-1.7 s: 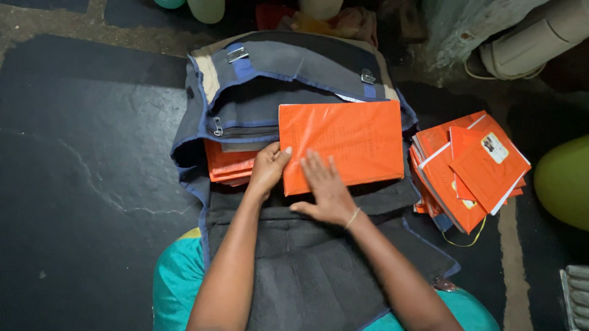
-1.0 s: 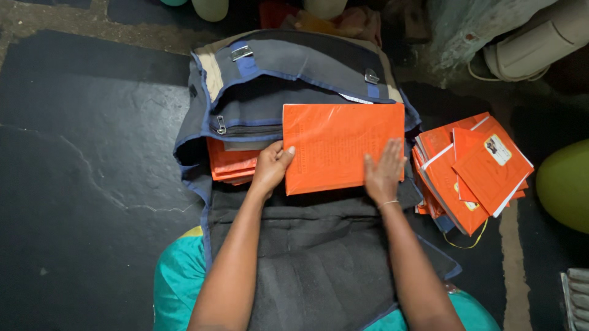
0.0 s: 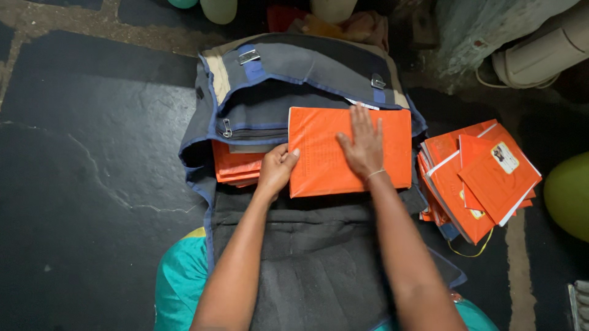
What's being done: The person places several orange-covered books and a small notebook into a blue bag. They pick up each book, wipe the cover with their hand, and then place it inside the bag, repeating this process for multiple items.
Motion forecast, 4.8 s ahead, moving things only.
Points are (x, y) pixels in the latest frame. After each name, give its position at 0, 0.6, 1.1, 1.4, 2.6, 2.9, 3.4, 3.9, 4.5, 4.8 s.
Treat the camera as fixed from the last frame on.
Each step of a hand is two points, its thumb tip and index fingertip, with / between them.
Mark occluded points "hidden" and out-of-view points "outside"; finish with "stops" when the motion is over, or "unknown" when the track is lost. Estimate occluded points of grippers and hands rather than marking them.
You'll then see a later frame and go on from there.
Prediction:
orange book with blue-picture label: (350, 151) (349, 152) (349, 155) (348, 155) (482, 160) (373, 191) (377, 170) (345, 176) (395, 155) (380, 154)
left hand: (297, 150)/(301, 144) (297, 151)/(300, 145) (294, 149)/(302, 148) (292, 149)/(300, 145) (266, 132)/(283, 149) (264, 133)/(283, 138) (266, 133)/(287, 136) stops
right hand: (337, 134)/(354, 106) (371, 136)/(399, 123) (295, 147)/(312, 116) (287, 178)/(298, 143) (529, 198)/(534, 177) (467, 189)/(458, 174) (451, 179)/(448, 175) (403, 180)/(396, 178) (409, 169)/(406, 160) (376, 164)/(369, 160)

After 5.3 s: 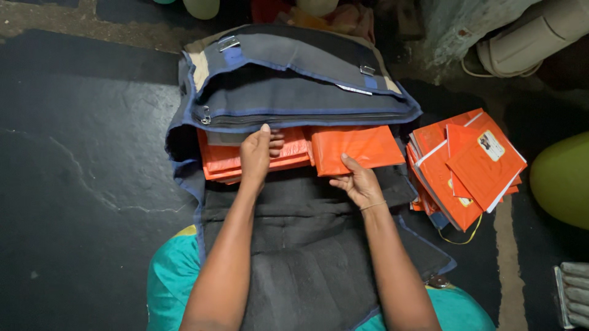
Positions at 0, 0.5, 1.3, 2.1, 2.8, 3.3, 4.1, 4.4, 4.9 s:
orange book with blue-picture label: (356, 145) (352, 136) (353, 133) (336, 114) (364, 112) stops
pair of small orange notebooks: (484, 164) (484, 164) (484, 164) (484, 164) (484, 164) (483, 157) (437, 149) (491, 101) (337, 128)
left hand: (265, 125)/(279, 137) (267, 128)/(278, 139) (270, 123)/(283, 138) (272, 124)/(284, 140) (272, 125)/(284, 139) (270, 125)/(282, 137) (270, 124)/(282, 136) (290, 133)/(300, 140) (292, 138)/(300, 135)
right hand: (346, 155)/(337, 155) (342, 136)/(338, 142) (335, 156)/(347, 187) (318, 154)/(327, 133) (373, 138)/(375, 134) (475, 172)/(492, 174) (439, 166)/(447, 166) (488, 138)/(498, 129) (365, 141)/(365, 136)

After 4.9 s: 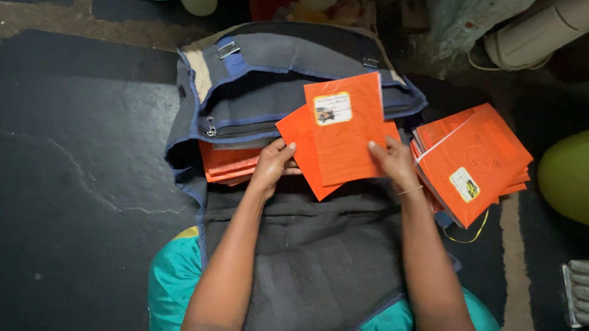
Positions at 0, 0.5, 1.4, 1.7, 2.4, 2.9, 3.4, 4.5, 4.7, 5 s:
pair of small orange notebooks: (341, 133) (335, 143) (348, 142) (305, 107) (365, 182) (337, 155) (321, 161) (280, 153) (272, 151) (267, 147)
left hand: (294, 143)/(302, 140) (290, 139)/(301, 143) (318, 161)/(322, 156) (303, 151)/(314, 150) (252, 122)/(271, 144) (247, 119)/(270, 134) (250, 121)/(266, 137) (256, 125)/(266, 155) (255, 125)/(264, 151) (252, 123)/(263, 150)
right hand: (369, 145)/(369, 139) (370, 152)/(367, 148) (354, 154)/(356, 143) (364, 150)/(359, 136) (409, 169)/(399, 158) (379, 155)/(369, 152) (367, 150)/(366, 154) (296, 144)/(289, 151) (281, 151)/(271, 166) (268, 146)/(261, 154)

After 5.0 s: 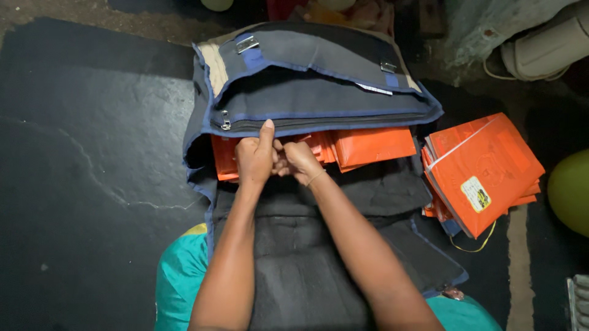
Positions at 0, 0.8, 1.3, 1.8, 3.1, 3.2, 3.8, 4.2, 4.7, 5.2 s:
orange book with yellow-picture label: (484, 172) (484, 172) (484, 172) (490, 173) (497, 174) (460, 210) (419, 185) (392, 157) (380, 143) (383, 146)
left hand: (268, 122)/(278, 150) (265, 124)/(282, 144) (264, 125)/(281, 145) (266, 124)/(282, 144) (265, 125)/(282, 122) (265, 125)/(282, 123) (266, 124)/(284, 122) (269, 125)/(289, 131) (269, 127)/(287, 137) (280, 126)/(295, 130)
right hand: (280, 146)/(273, 153) (324, 169)/(338, 144) (350, 167)/(352, 141) (420, 180)/(453, 159) (558, 238)/(562, 214) (541, 268)/(525, 230) (421, 230)/(397, 197) (386, 190)/(366, 169) (363, 168)/(349, 142) (398, 148)/(427, 141)

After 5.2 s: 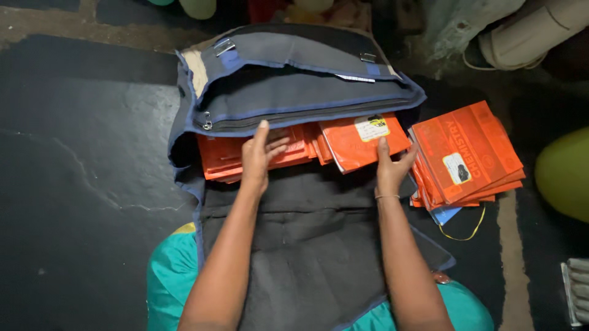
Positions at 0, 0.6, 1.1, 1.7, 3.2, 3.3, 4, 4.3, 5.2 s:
orange book with yellow-picture label: (363, 138) (371, 140) (378, 140) (372, 134) (365, 132) (368, 133) (357, 134) stops
left hand: (264, 124)/(279, 128) (339, 102)/(347, 114) (343, 109)/(352, 130) (339, 110)/(350, 129) (328, 167)/(329, 140) (328, 169)/(330, 140) (322, 159)/(316, 137) (300, 152)/(300, 143) (293, 143)/(297, 139)
right hand: (380, 140)/(409, 132) (378, 157)/(368, 166) (375, 152)/(366, 163) (362, 144)/(358, 160) (368, 158)/(401, 129) (369, 156)/(403, 122) (372, 142)/(393, 124) (411, 145)/(425, 136) (418, 130)/(442, 130)

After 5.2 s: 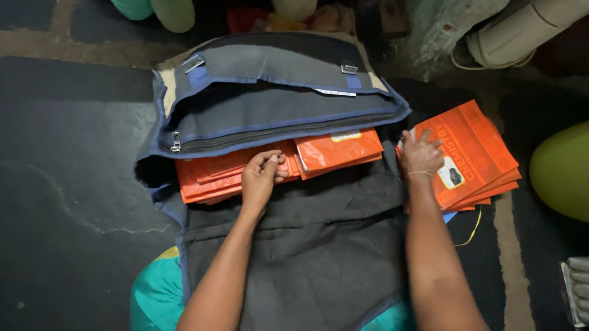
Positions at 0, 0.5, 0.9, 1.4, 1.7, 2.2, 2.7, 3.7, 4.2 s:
orange chemistry book: (462, 154) (475, 139) (339, 155) (311, 155) (310, 154) (308, 155) (309, 155) (310, 159) (313, 158)
left hand: (274, 157)/(279, 152) (276, 159)/(281, 152) (312, 227)/(288, 157) (263, 162)/(263, 148) stops
right hand: (405, 134)/(430, 133) (491, 130)/(484, 138) (290, 155)/(300, 144) (257, 194)/(253, 156) (325, 129)/(343, 96) (260, 146)/(275, 107) (319, 155)/(334, 120) (286, 183)/(292, 148) (390, 153)/(382, 156)

